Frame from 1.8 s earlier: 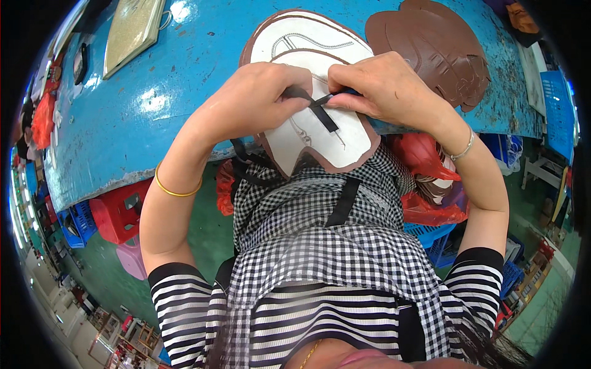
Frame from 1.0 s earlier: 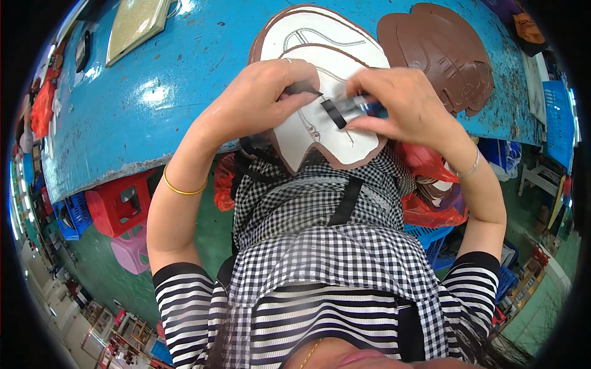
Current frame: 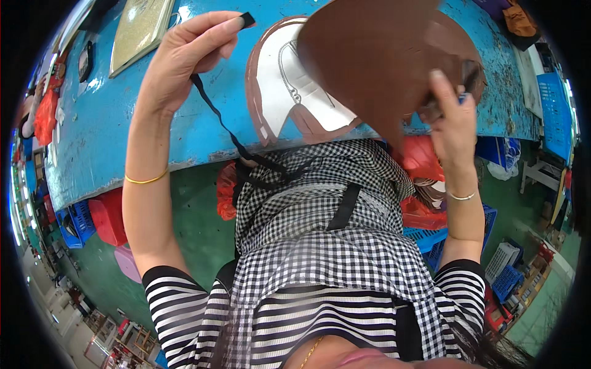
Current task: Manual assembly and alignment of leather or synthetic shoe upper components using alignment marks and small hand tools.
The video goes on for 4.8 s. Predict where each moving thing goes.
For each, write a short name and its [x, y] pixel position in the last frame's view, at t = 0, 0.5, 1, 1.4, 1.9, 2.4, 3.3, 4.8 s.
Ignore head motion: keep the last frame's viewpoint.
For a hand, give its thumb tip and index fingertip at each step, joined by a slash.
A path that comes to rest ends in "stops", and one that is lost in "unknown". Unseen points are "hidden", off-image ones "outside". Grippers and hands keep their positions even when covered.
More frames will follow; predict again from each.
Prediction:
blue-handled thread snips: [464, 88] [458, 77] [357, 101] [343, 103] [332, 82] [332, 74] [382, 88] [350, 65]
long black tape strip: [218, 115] [234, 116] [247, 142] [244, 142] [252, 136] [248, 129] [249, 130] [251, 119]
brown shoe upper with white lining: [379, 65] [423, 65] [423, 65] [423, 65] [423, 65] [423, 65] [423, 65] hidden
brown shoe upper with white lining: [294, 90] [294, 90] [294, 90] [294, 90] [294, 90] [294, 90] [333, 82] [432, 64]
left hand: [225, 28]/[238, 32] [313, 89]/[308, 89] [310, 94]/[304, 87] [317, 95]/[309, 89] [299, 79]/[289, 72] [297, 76]/[292, 67] [289, 106]/[294, 109] [301, 72]/[296, 68]
right hand: [433, 76]/[426, 79] [449, 84]/[446, 74] [360, 105]/[357, 96] [350, 105]/[348, 93] [341, 89]/[337, 77] [327, 83]/[337, 67] [355, 89]/[356, 109] [345, 77]/[350, 62]

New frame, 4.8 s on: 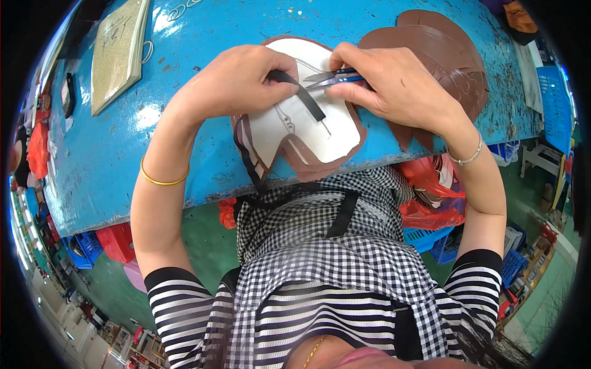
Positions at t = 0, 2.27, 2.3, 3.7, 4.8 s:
blue-handled thread snips: [338, 78] [325, 95] [331, 93] [496, 70] [328, 104]
long black tape strip: [242, 143] [244, 149] [245, 149] [235, 169] [245, 164]
left hand: [288, 89]/[282, 84] [284, 90]/[279, 80] [283, 90]/[279, 80] [292, 122]/[288, 116] [287, 104]/[276, 99]
right hand: [334, 93]/[338, 74] [331, 101]/[332, 87] [330, 101]/[332, 85] [488, 75]/[481, 64] [325, 116]/[327, 98]

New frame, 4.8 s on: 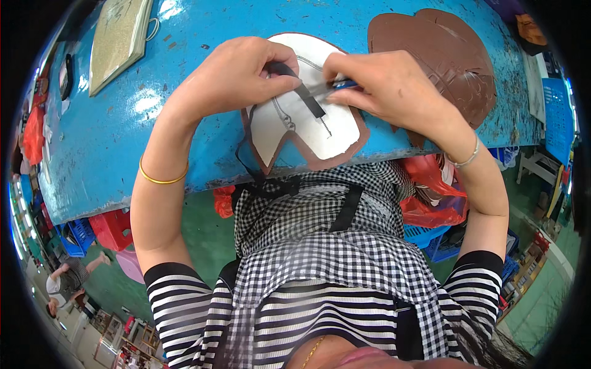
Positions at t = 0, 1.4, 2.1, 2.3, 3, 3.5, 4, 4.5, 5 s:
blue-handled thread snips: [336, 85] [310, 126] [336, 53] [354, 46] [373, 52] [369, 50] [366, 58] [368, 57] [378, 47]
long black tape strip: [244, 143] [254, 138] [242, 120] [246, 124] [255, 128] [257, 131] [248, 105] [250, 112] hidden
brown shoe upper with white lining: [307, 106] [294, 89] [302, 65] [313, 53] [317, 57] [317, 54] [311, 64] [311, 63] [318, 50]
left hand: [293, 82]/[282, 78] [286, 64]/[281, 55] [212, 63]/[209, 63] [222, 62]/[219, 63] [249, 69]/[242, 66] [264, 85]/[256, 80] [263, 105]/[256, 103] [263, 109]/[256, 111] [268, 104]/[261, 104]
right hand: [332, 97]/[335, 80] [315, 154]/[296, 96] [332, 71]/[322, 56] [342, 62]/[330, 50] [351, 61]/[341, 49] [352, 63]/[343, 51] [345, 69]/[334, 58] [348, 68]/[339, 57] [359, 57]/[350, 45]

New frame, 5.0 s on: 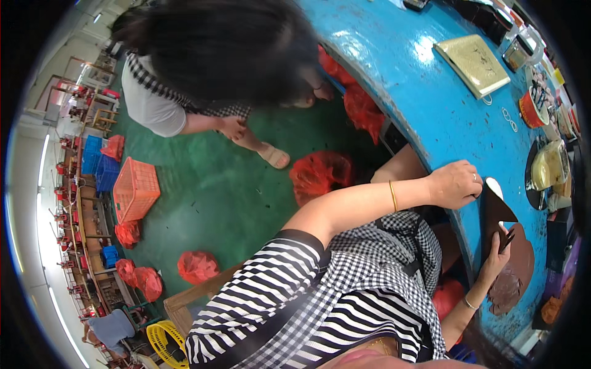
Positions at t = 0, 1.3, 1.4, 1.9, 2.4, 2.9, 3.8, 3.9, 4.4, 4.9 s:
blue-handled thread snips: [505, 241] [508, 242] [507, 241] [508, 243] [533, 228] [500, 273] [523, 265] [523, 266] [535, 273] hidden
brown shoe upper with white lining: [495, 212] [498, 215] [498, 214] [498, 216] [519, 207] [508, 247] [489, 246] [489, 246] [485, 246] [473, 219]
stack of brown shoe uppers: [514, 273] [514, 273] [514, 273] [514, 273] [514, 273] [514, 273] [514, 273] [514, 273] [510, 264] [501, 236]
left hand: [472, 200]/[470, 196] [473, 201]/[471, 198] [473, 202]/[472, 198] [474, 203]/[474, 200] [472, 202]/[472, 199] [470, 202]/[471, 199] [426, 279]/[438, 276] [452, 268]/[476, 265] [453, 247]/[489, 254] [447, 253]/[487, 245]
right hand: [497, 235]/[499, 227] [500, 234]/[502, 227] [500, 234]/[502, 227] [502, 235]/[503, 228] [528, 226]/[529, 217] [496, 276]/[505, 265] [517, 268]/[525, 258] [517, 268]/[524, 257] [527, 268]/[521, 271] [491, 239]/[494, 224]

